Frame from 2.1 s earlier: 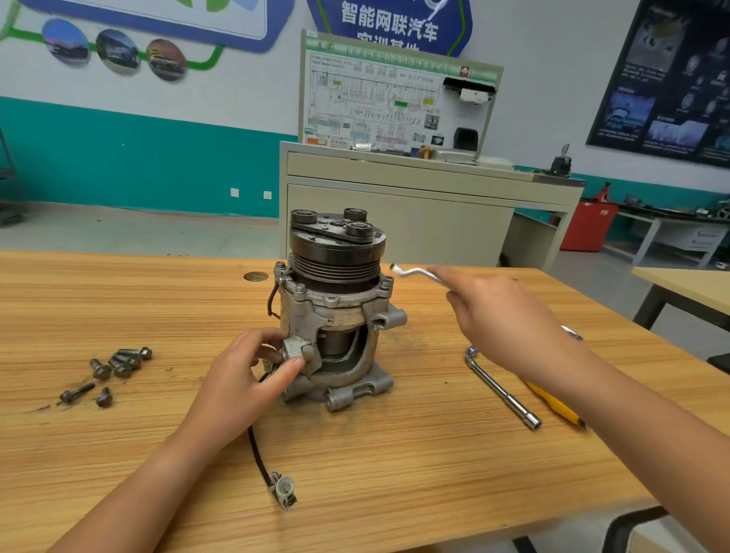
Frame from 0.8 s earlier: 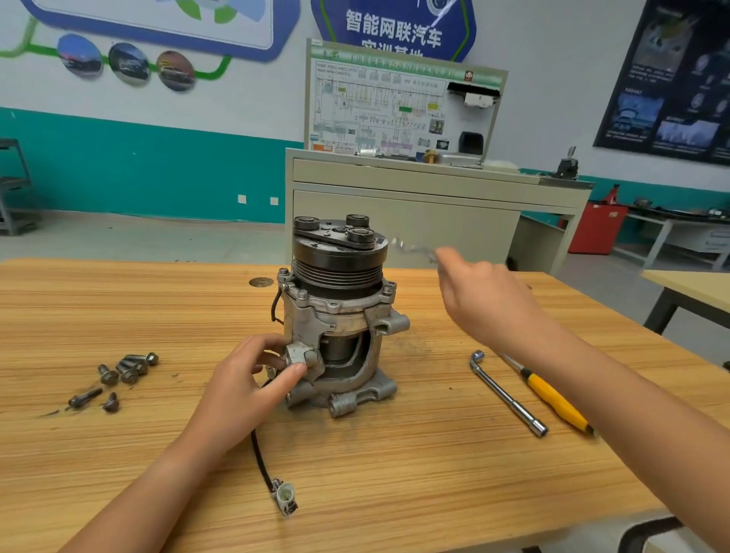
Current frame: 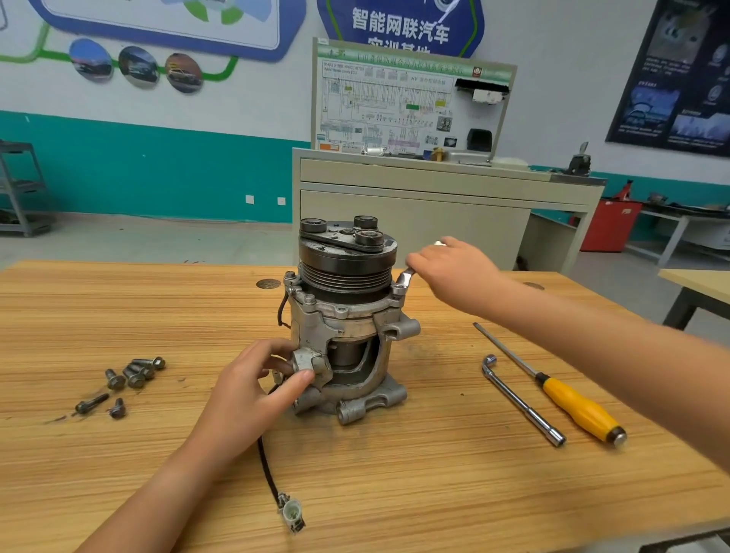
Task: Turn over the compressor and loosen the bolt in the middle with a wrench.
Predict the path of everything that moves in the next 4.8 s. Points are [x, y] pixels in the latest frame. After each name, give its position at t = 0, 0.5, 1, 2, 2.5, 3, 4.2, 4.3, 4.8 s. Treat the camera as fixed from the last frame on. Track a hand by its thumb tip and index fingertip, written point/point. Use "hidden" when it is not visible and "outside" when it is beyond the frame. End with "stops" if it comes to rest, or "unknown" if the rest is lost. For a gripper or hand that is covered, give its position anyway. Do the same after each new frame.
silver offset ring wrench: [408, 274] [462, 261] [435, 295] [440, 289] [410, 261] [441, 294] [457, 223] [448, 258] [423, 293]
right hand: [430, 264]/[412, 261] [470, 274]/[463, 259] [477, 309]/[456, 280] [475, 293]/[452, 266] [423, 250]/[411, 243] [491, 312]/[445, 270] [451, 246]/[451, 236] [461, 279]/[455, 267] [463, 307]/[434, 287]

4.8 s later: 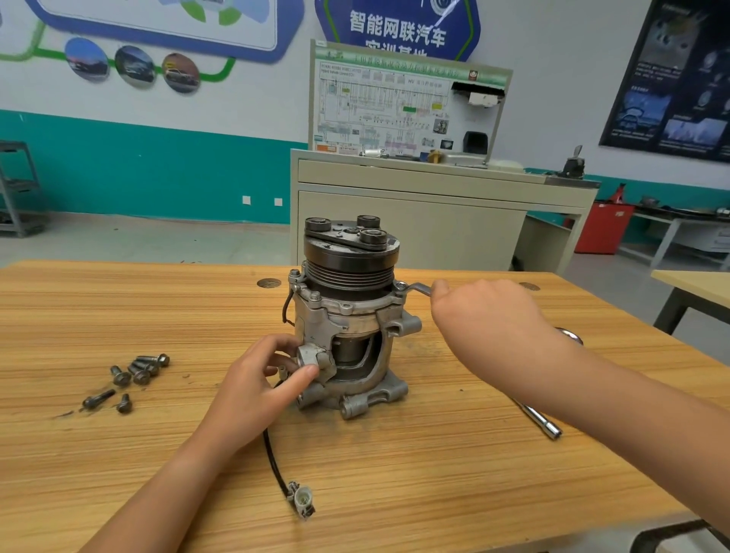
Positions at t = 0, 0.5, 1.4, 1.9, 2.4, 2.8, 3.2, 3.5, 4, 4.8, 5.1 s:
silver offset ring wrench: [424, 290] [409, 270] [425, 289] [414, 269] [438, 275] [433, 289] [425, 284] [430, 275] [457, 208] [422, 282] [421, 277]
right hand: [463, 303]/[435, 284] [433, 261]/[417, 260] [461, 301]/[442, 290] [436, 257]/[419, 255] [441, 284]/[443, 283] [464, 295]/[450, 299] [437, 290]/[450, 289] [456, 271]/[451, 271] [451, 222]/[450, 217] [458, 296]/[434, 258] [458, 287]/[444, 286]

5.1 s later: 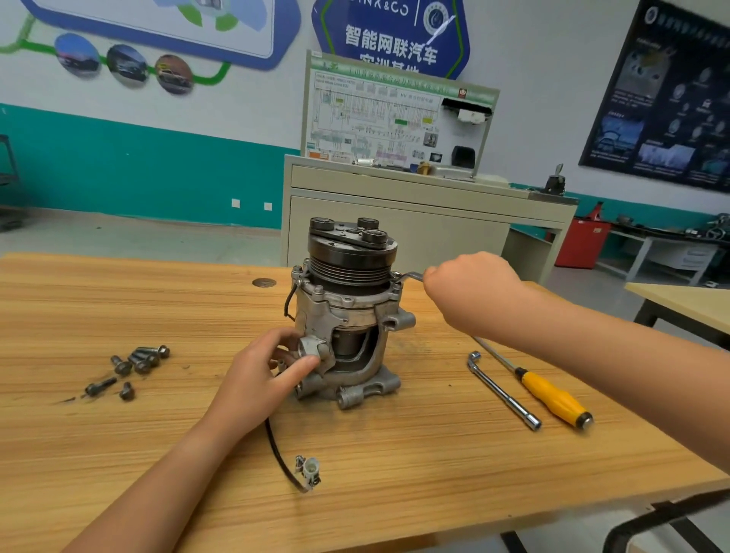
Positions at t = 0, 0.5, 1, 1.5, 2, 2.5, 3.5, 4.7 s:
silver offset ring wrench: [416, 276] [416, 281] [428, 285] [403, 271] [436, 299] [441, 300] [423, 285] [438, 286]
right hand: [450, 286]/[437, 285] [455, 285]/[438, 282] [456, 288]/[428, 271] [420, 264]/[407, 260] [438, 306]/[426, 283] [446, 306]/[446, 315] [448, 303]/[442, 287] [451, 293]/[435, 285]

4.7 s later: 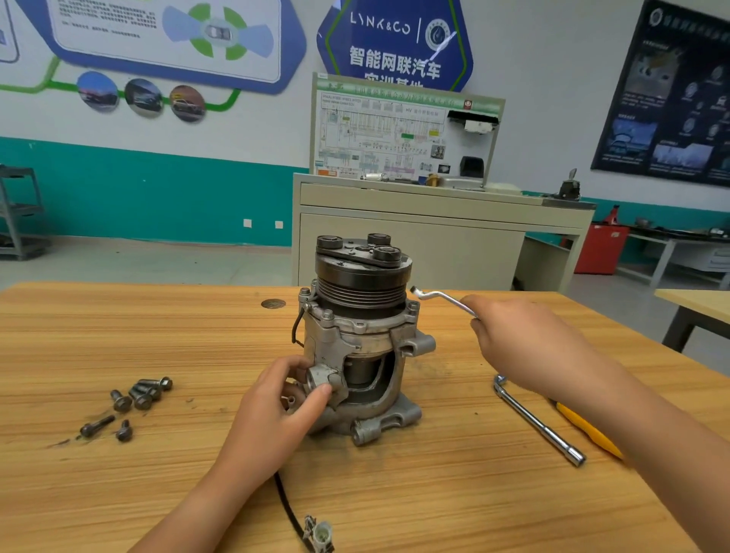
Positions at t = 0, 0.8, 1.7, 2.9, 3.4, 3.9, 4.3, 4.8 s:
silver offset ring wrench: [460, 304] [442, 289] [443, 306] [470, 247] [439, 307] [437, 290] [453, 281] [448, 308]
right hand: [474, 313]/[456, 304] [470, 285]/[454, 283] [495, 325]/[442, 271] [464, 271]/[455, 227] [482, 325]/[443, 275] [469, 283]/[450, 278] [470, 285]/[450, 250] [492, 320]/[462, 297]

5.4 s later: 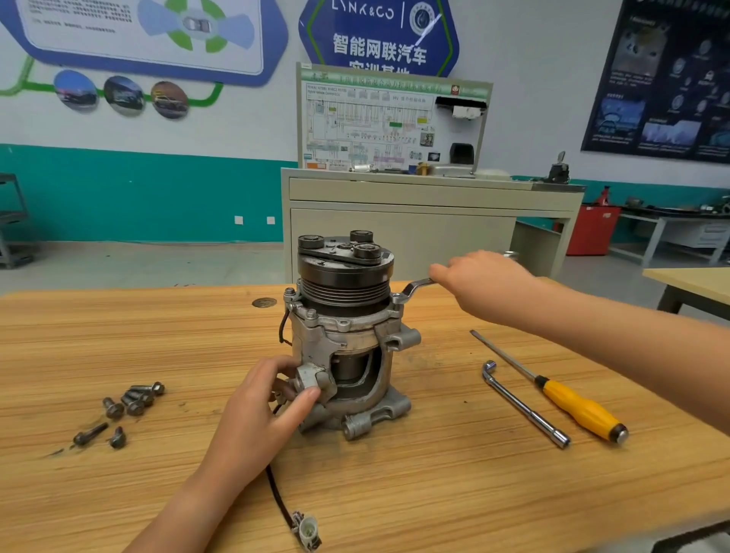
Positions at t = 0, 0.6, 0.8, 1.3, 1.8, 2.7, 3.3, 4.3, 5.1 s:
silver offset ring wrench: [424, 282] [450, 299] [431, 299] [425, 293] [411, 267] [418, 293] [419, 247] [418, 284] [457, 296]
right hand: [455, 275]/[432, 269] [459, 305]/[436, 286] [460, 310]/[429, 290] [465, 301]/[429, 278] [429, 266]/[409, 245] [440, 295]/[420, 280] [426, 251]/[418, 237] [455, 278]/[420, 264] [452, 299]/[453, 282]

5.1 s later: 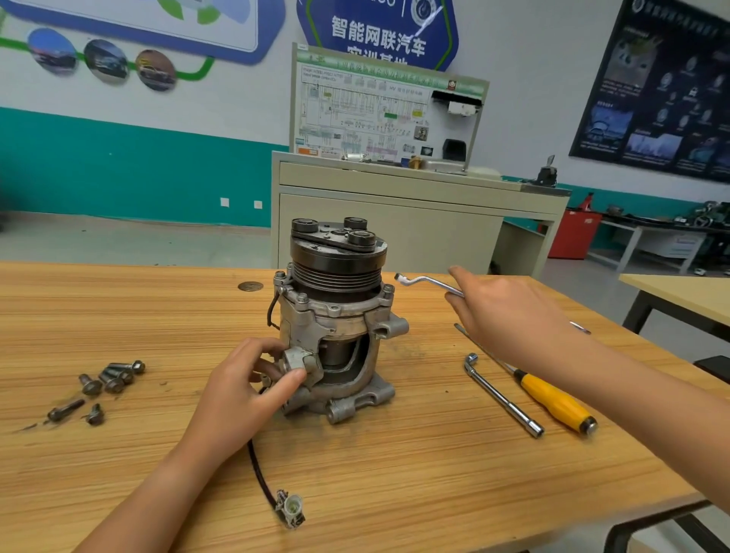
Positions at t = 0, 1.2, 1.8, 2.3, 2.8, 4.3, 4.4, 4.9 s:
silver offset ring wrench: [447, 287] [412, 230] [412, 287] [410, 271] [448, 227] [426, 281] [416, 287] [428, 279]
right hand: [442, 290]/[444, 274] [416, 240]/[409, 220] [450, 303]/[424, 282] [443, 263]/[411, 251] [435, 243]/[434, 222] [425, 278]/[415, 260] [417, 283]/[407, 271] [439, 278]/[440, 278]

